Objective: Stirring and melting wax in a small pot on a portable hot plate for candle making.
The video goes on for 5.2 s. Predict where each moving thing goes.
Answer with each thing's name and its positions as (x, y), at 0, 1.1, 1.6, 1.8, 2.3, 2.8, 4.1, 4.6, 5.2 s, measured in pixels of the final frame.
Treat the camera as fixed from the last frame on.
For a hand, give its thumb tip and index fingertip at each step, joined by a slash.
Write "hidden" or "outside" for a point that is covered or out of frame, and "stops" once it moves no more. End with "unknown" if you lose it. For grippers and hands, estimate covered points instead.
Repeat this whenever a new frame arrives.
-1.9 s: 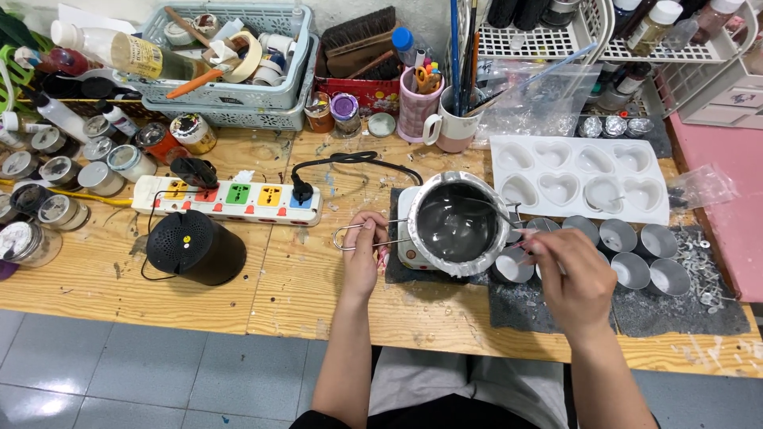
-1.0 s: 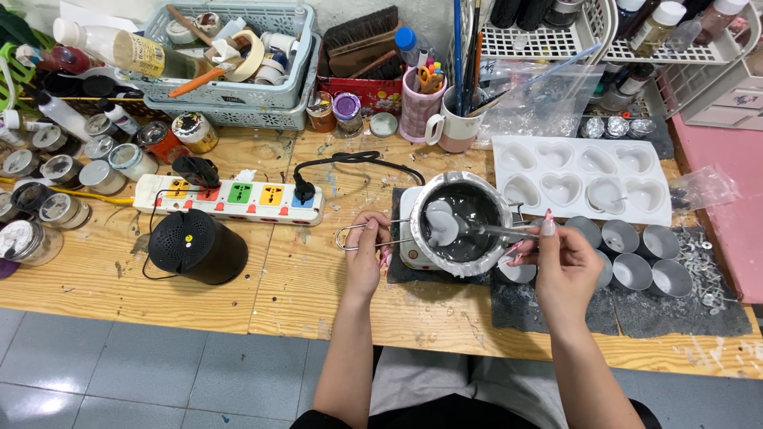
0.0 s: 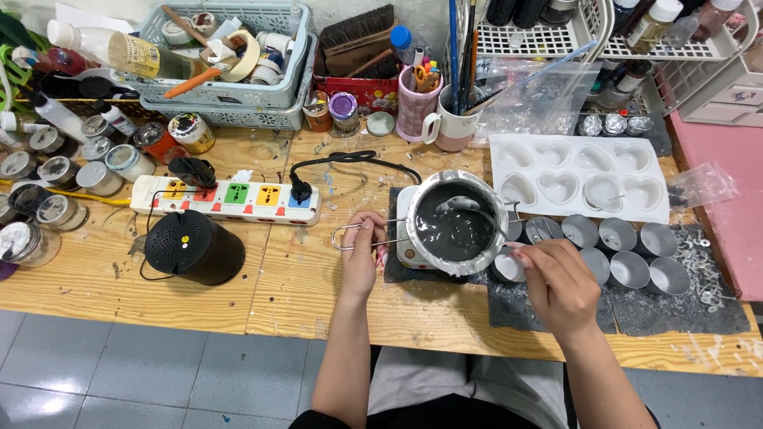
metal spoon: (491, 223) (510, 214) (503, 217) (505, 220) (502, 210) (545, 200) (547, 248) (534, 265) (564, 220)
left hand: (368, 220)/(383, 225) (368, 219)/(382, 224) (370, 218)/(380, 226) (370, 232)/(383, 237) (402, 278)/(399, 267) (417, 280)/(395, 301) (431, 276)/(409, 306) stops
right hand: (516, 252)/(517, 248) (561, 231)/(555, 224) (541, 237)/(543, 234) (545, 235)/(560, 227) (561, 202)/(532, 206) (608, 205)/(580, 204) (605, 289)/(592, 280) (578, 308)/(567, 299) (619, 250)/(599, 240)

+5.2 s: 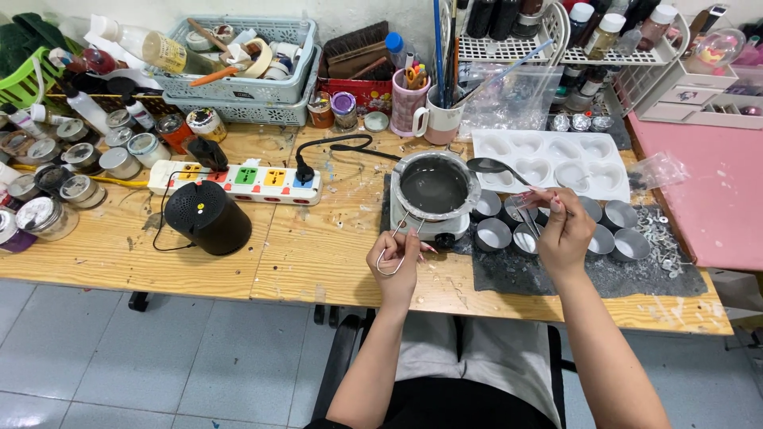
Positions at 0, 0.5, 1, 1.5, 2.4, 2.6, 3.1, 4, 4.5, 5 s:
metal spoon: (515, 176) (500, 197) (500, 192) (507, 183) (493, 207) (499, 215) (486, 230) (490, 206) (491, 196) (505, 188)
left hand: (414, 231)/(395, 255) (414, 229)/(396, 253) (415, 230)/(396, 255) (413, 229)/(394, 253) (413, 228)/(395, 252) (411, 228)/(392, 252) (389, 217)/(367, 236) (381, 217)/(357, 233) stops
right hand: (556, 195)/(542, 191) (546, 211)/(532, 209) (532, 230)/(522, 221) (561, 201)/(544, 199) (534, 231)/(521, 226) (520, 230)/(517, 225) (526, 234)/(510, 228) (537, 195)/(519, 197) (532, 177)/(514, 183) (553, 171)/(531, 177)

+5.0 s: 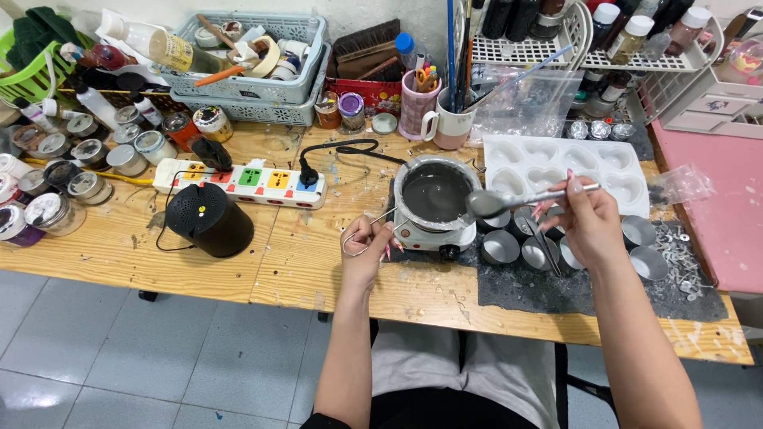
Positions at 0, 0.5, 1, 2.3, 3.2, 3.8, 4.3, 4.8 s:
metal spoon: (525, 199) (543, 202) (486, 213) (452, 191) (479, 195) (474, 192) (472, 201) (457, 195)
left hand: (391, 225)/(365, 242) (401, 239)/(377, 258) (422, 253)/(399, 269) (460, 262)/(474, 272) stops
right hand: (577, 183)/(553, 189) (588, 211)/(578, 204) (525, 249)/(513, 235) (472, 203)/(466, 190) (499, 186)/(488, 190) (489, 197)/(486, 192) (510, 187)/(493, 196) (484, 202)/(481, 198)

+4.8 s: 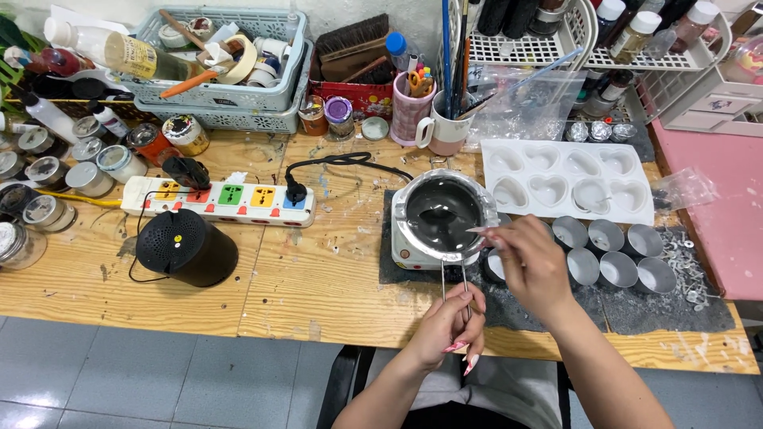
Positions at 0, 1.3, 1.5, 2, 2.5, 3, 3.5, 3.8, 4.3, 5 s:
metal spoon: (465, 226) (467, 216) (470, 215) (491, 210) (478, 226) (481, 217) (484, 225) (482, 242) (479, 248) (476, 262)
left hand: (465, 292)/(479, 308) (462, 290)/(476, 308) (462, 290)/(476, 308) (458, 290)/(471, 308) (409, 281)/(440, 293) (391, 277)/(419, 296) (395, 283)/(417, 306) stops
right hand: (497, 234)/(493, 230) (505, 207)/(490, 210) (507, 209)/(493, 209) (529, 208)/(517, 208) (498, 223)/(485, 223) (528, 215)/(512, 214) (510, 237)/(508, 235) (510, 237)/(494, 241) (530, 242)/(512, 248) (520, 283)/(515, 283)

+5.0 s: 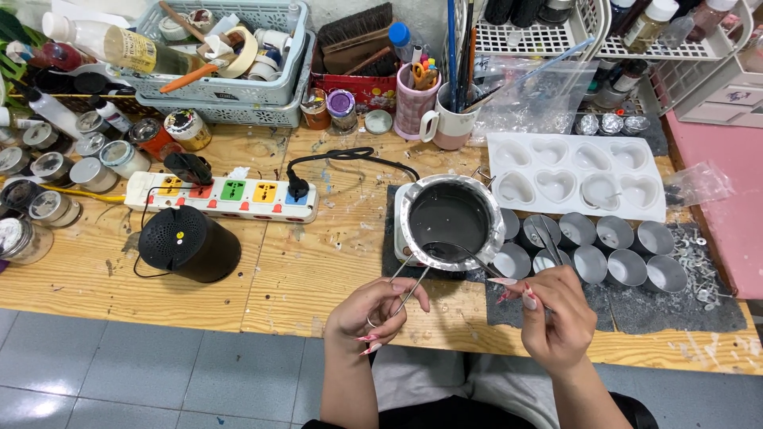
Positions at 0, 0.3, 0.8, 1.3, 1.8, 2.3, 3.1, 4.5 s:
metal spoon: (479, 262) (479, 263) (487, 247) (502, 241) (743, 269) (751, 260) (492, 230) (492, 224)
left hand: (399, 286)/(420, 306) (400, 285)/(421, 307) (401, 284)/(425, 307) (409, 287)/(435, 303) (432, 297)/(451, 308) (447, 311)/(464, 315) (468, 310)/(484, 321) (462, 306)/(476, 320)
right hand: (524, 284)/(519, 284) (523, 288)/(518, 286) (546, 234)/(523, 243) (569, 232)/(543, 241) outside outside/(762, 288) (517, 220)/(503, 222) (546, 215)/(525, 219)

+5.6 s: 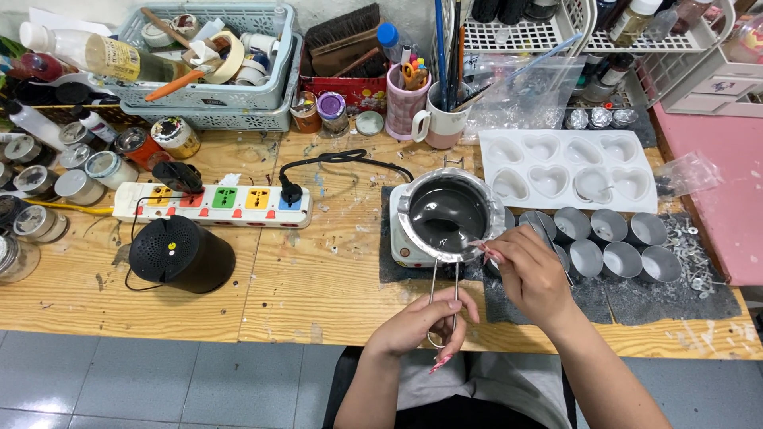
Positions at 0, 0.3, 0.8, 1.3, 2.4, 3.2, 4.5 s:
metal spoon: (467, 240) (490, 217) (497, 234) (501, 219) (485, 239) (484, 230) (479, 259)
left hand: (457, 300)/(472, 318) (457, 302)/(473, 320) (456, 302)/(471, 320) (455, 303)/(471, 320) (445, 301)/(458, 319) stops
right hand: (494, 250)/(489, 244) (526, 235)/(523, 233) (525, 221)/(510, 227) (548, 216)/(532, 218) (531, 232)/(516, 235) (507, 226)/(494, 227) (520, 284)/(518, 282)

